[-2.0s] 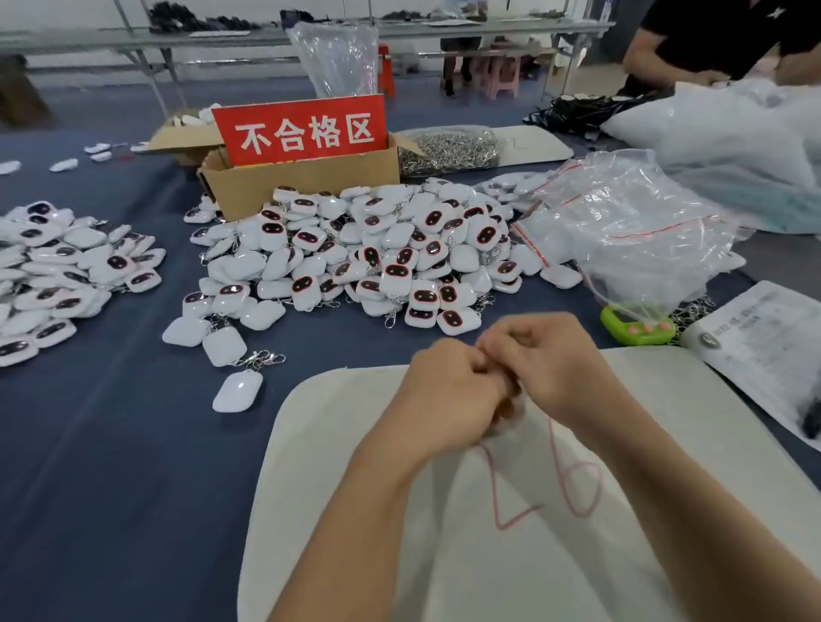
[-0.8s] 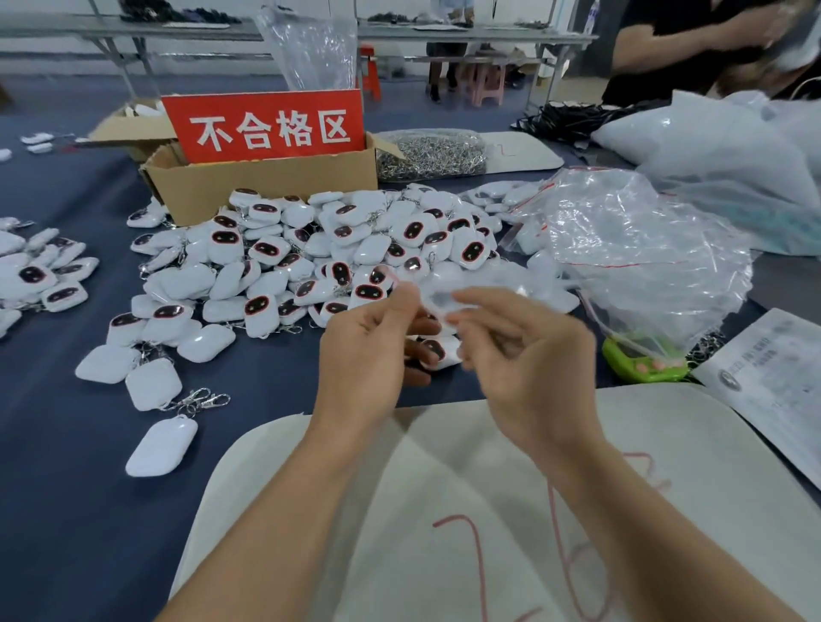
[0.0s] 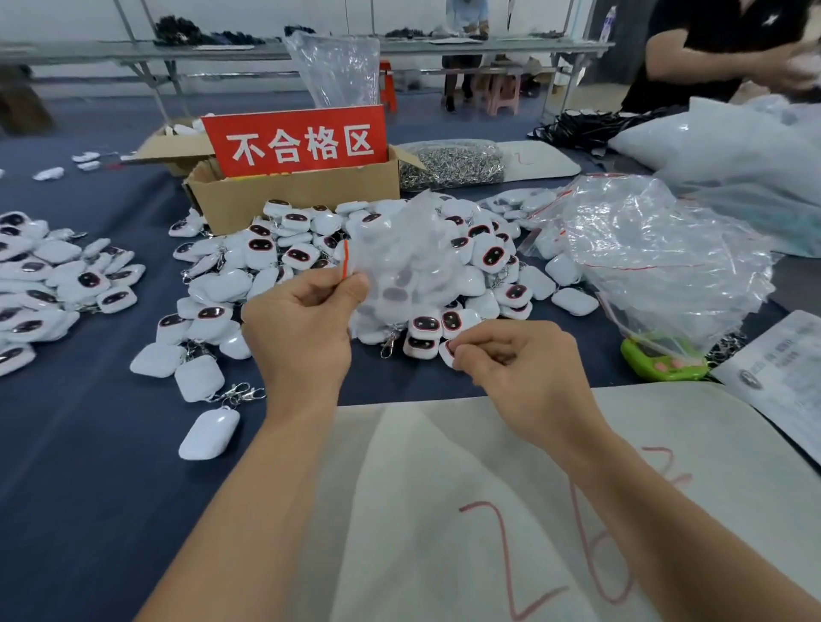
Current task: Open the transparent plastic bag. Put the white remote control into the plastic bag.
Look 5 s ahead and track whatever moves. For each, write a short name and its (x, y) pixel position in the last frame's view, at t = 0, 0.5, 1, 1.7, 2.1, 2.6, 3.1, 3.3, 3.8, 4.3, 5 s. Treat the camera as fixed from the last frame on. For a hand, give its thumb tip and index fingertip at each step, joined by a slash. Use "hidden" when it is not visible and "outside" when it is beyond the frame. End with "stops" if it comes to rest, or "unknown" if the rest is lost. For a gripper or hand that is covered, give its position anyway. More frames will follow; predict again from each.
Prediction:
small clear zip bag with red seal: (404, 267) (491, 317) (440, 297) (436, 310) (379, 314) (332, 363) (272, 403) stops
white keychain remote control: (452, 353) (452, 353) (452, 353) (452, 353) (452, 353) (452, 353) (486, 350) (507, 325) (488, 337) stops
left hand: (361, 270)/(356, 269) (485, 350)/(483, 358) (451, 323)/(448, 321) (437, 326)/(469, 325) (505, 424)/(534, 315) (383, 383)/(404, 277) (451, 353)/(472, 310) (477, 332)/(477, 309) (463, 336)/(479, 306) (474, 334)/(486, 313) (473, 334)/(484, 313)
right hand: (462, 349)/(450, 344) (481, 324)/(454, 330) (460, 349)/(460, 321) (496, 333)/(469, 326) (484, 349)/(473, 360) (504, 335)/(470, 328) (478, 359)/(489, 335) (484, 331)/(499, 323) (486, 341)/(460, 337) (481, 357)/(449, 342) (475, 370)/(443, 348)

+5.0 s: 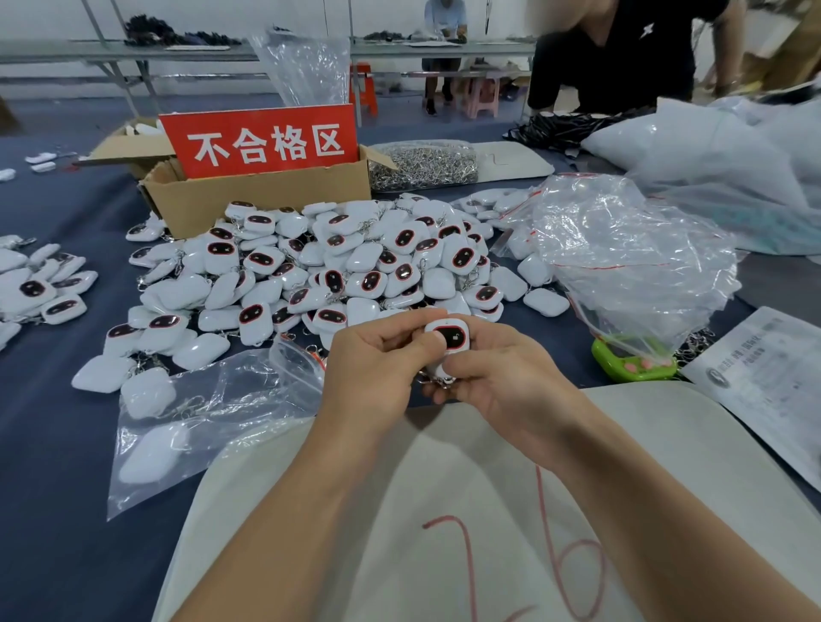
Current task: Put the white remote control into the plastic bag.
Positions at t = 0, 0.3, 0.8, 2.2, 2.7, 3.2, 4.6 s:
small clear zip bag with red seal: (212, 418) (212, 418) (212, 418) (212, 418) (212, 418) (212, 418) (355, 365)
white keychain remote control: (446, 344) (451, 343) (460, 334) (444, 336) (453, 325) (449, 330) hidden
left hand: (439, 338)/(450, 316) (444, 337)/(452, 315) (446, 343)/(454, 308) (428, 314)/(441, 315) (458, 348)/(455, 308) (431, 321)/(416, 270) (453, 443)/(471, 292)
right hand: (441, 376)/(409, 353) (447, 372)/(419, 355) (464, 335)/(453, 320) (456, 335)/(464, 354) (472, 315)/(458, 339) (460, 331)/(458, 346) (447, 332)/(442, 372)

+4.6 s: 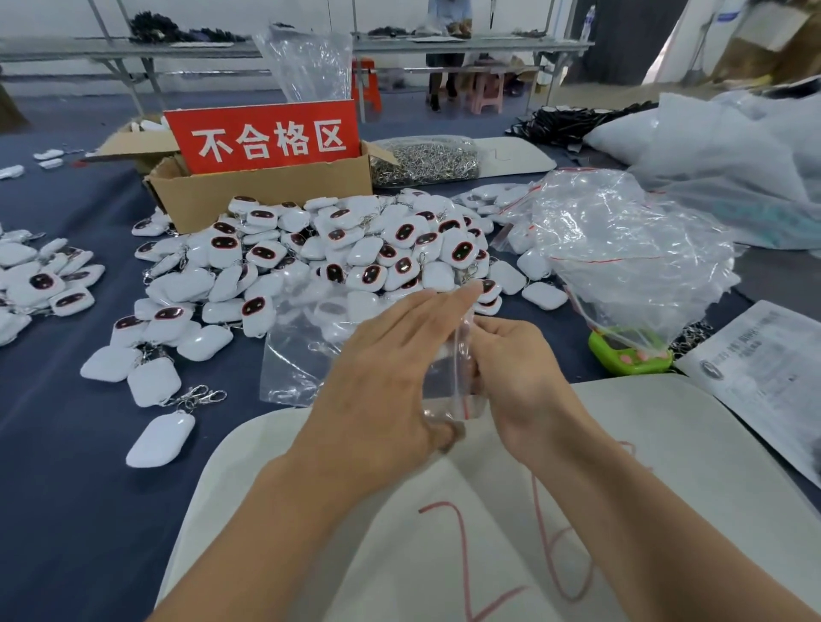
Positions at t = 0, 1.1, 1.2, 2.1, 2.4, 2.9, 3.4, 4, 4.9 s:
small clear zip bag with red seal: (353, 353) (317, 361) (318, 360) (303, 358) stops
white keychain remote control: hidden (439, 349) (442, 353) (432, 328) (428, 334) (427, 336) (421, 333) (431, 322) (416, 342)
left hand: (450, 431)/(467, 283) (435, 365)/(425, 304) (444, 366)/(427, 305) (420, 337)/(433, 313) (417, 330)/(427, 319) (418, 324)/(426, 315) (426, 320)/(428, 315) (422, 325)/(423, 311) (387, 310)/(406, 309)
right hand: (444, 323)/(440, 362) (430, 347)/(434, 329) (431, 356)/(437, 338) (434, 326)/(423, 350) (431, 336)/(426, 355) (429, 337)/(414, 349) (420, 370)/(401, 353) (438, 336)/(432, 316) (415, 375)/(397, 311)

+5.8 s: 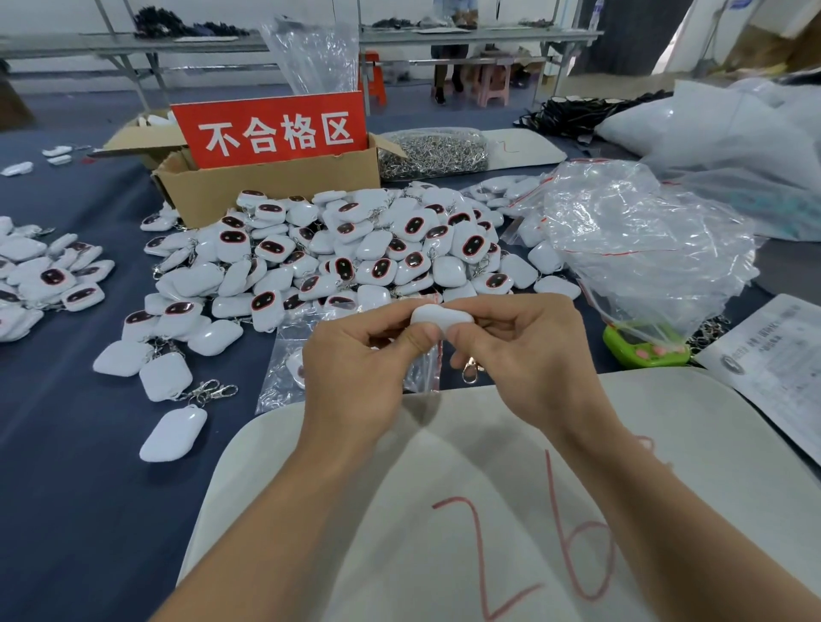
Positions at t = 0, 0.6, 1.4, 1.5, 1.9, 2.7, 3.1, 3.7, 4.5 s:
small clear zip bag with red seal: (314, 349) (342, 340) (353, 334) (349, 334) (371, 346) (536, 293) (529, 297) (544, 290) (544, 290)
white keychain remote control: (296, 367) (296, 367) (320, 362) (320, 363) (336, 377) (482, 321) (481, 318) (481, 318) hidden
white keychain remote control: (443, 321) (451, 338) (444, 334) (439, 329) (472, 325) (533, 316) stops
white keychain remote control: hidden hidden hidden hidden hidden (378, 362) (383, 360) (396, 349) (441, 325)
left hand: (436, 321)/(436, 290) (427, 352)/(430, 331) (427, 333)/(452, 301) (431, 335)/(453, 275) (468, 361)/(506, 305) (338, 308)/(354, 288) (384, 371)/(402, 342) (401, 356)/(385, 356) (436, 334)/(444, 336)
right hand: (449, 321)/(436, 307) (459, 329)/(457, 325) (448, 323)/(436, 319) (446, 323)/(435, 313) (459, 355)/(468, 369) (592, 300)/(572, 270) (573, 284)/(540, 250) (440, 364)/(412, 346) (446, 328)/(426, 332)

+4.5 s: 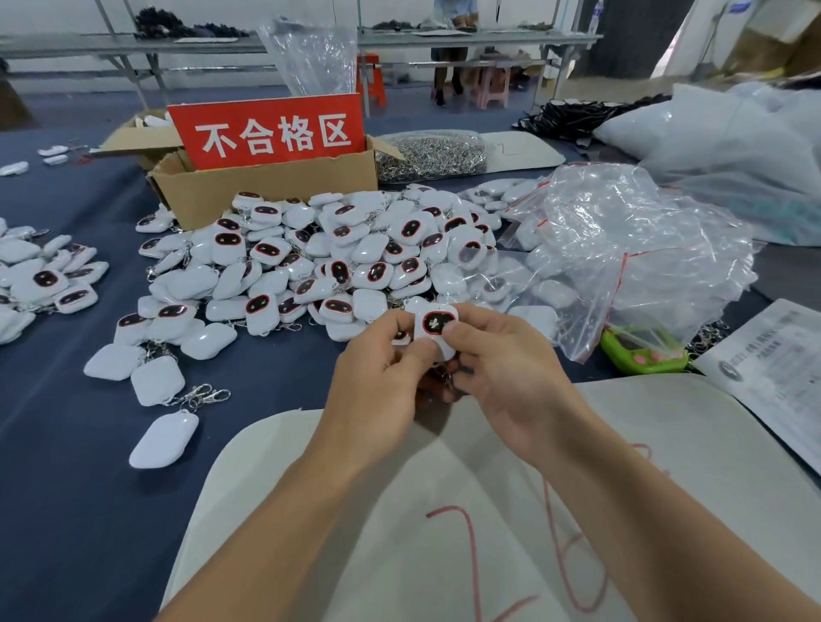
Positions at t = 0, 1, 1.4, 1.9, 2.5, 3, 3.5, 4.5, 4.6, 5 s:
small clear zip bag with red seal: (539, 298) (539, 298) (539, 298) (539, 298) (539, 298) (539, 298) (539, 298) (544, 305) (534, 307) (502, 309)
white keychain remote control: (436, 330) (436, 333) (437, 330) (447, 336) (443, 325) (432, 331) (429, 332) (605, 308) (576, 338) (521, 333)
left hand: (431, 339)/(439, 341) (431, 331)/(429, 355) (437, 327)/(433, 351) (426, 346)/(434, 320) (426, 331)/(427, 324) (424, 319)/(427, 330) (401, 308)/(414, 356) (438, 360)/(455, 353) (439, 361)/(457, 355) (462, 368)/(463, 337)
right hand: (441, 333)/(422, 337) (427, 349)/(419, 338) (434, 349)/(419, 334) (456, 339)/(442, 327) (455, 344)/(443, 305) (439, 318)/(443, 366) (424, 377)/(413, 307) (640, 279)/(615, 296) (586, 300)/(583, 323) (523, 310)/(508, 314)

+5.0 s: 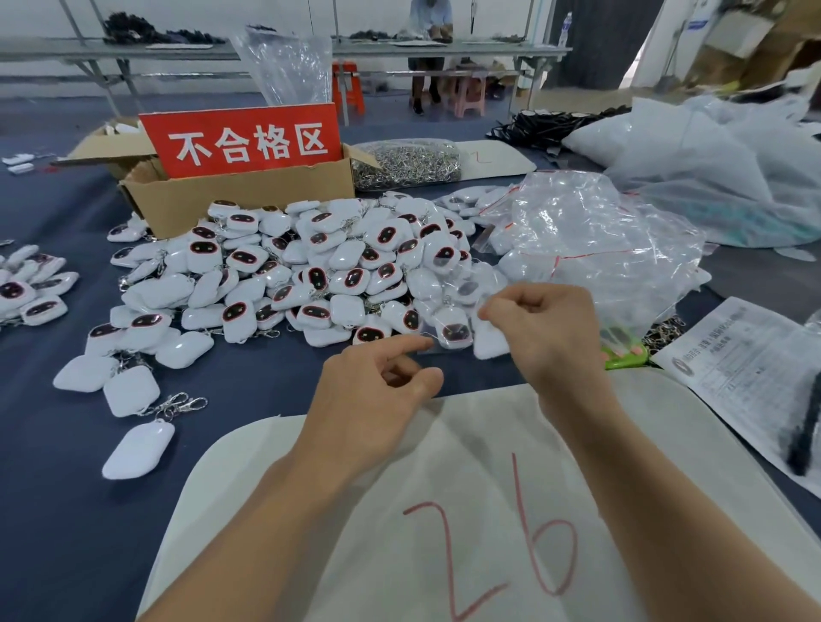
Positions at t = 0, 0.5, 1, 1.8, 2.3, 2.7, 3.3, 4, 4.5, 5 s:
small clear zip bag with red seal: (472, 310) (438, 293) (426, 325) (481, 277) (472, 341) (399, 333) (325, 344) (325, 357) (296, 365) (296, 365)
white keychain remote control: (453, 327) hidden hidden (461, 291) hidden hidden hidden (273, 398) stops
white keychain remote control: (491, 333) (462, 364) (431, 335) hidden hidden hidden hidden hidden hidden hidden
white keychain remote control: (371, 333) (371, 333) (371, 333) (371, 333) (371, 333) (397, 338) (427, 344) (457, 336) (421, 328) (416, 348)
left hand: (437, 368)/(438, 339) (455, 365)/(427, 316) (395, 337)/(402, 307) (423, 351)/(431, 326) (436, 364)/(429, 374) (353, 323)/(358, 337) (386, 355)/(371, 376) (432, 370)/(419, 378) (414, 334)/(421, 320) (396, 326)/(412, 311)
right hand: (493, 311)/(480, 316) (458, 341)/(449, 344) (443, 318)/(442, 306) (507, 292)/(497, 303) (485, 329)/(460, 291) (481, 309)/(468, 318) (429, 349)/(413, 332) (448, 336)/(449, 312) (427, 335)/(453, 320) (421, 348)/(394, 337)

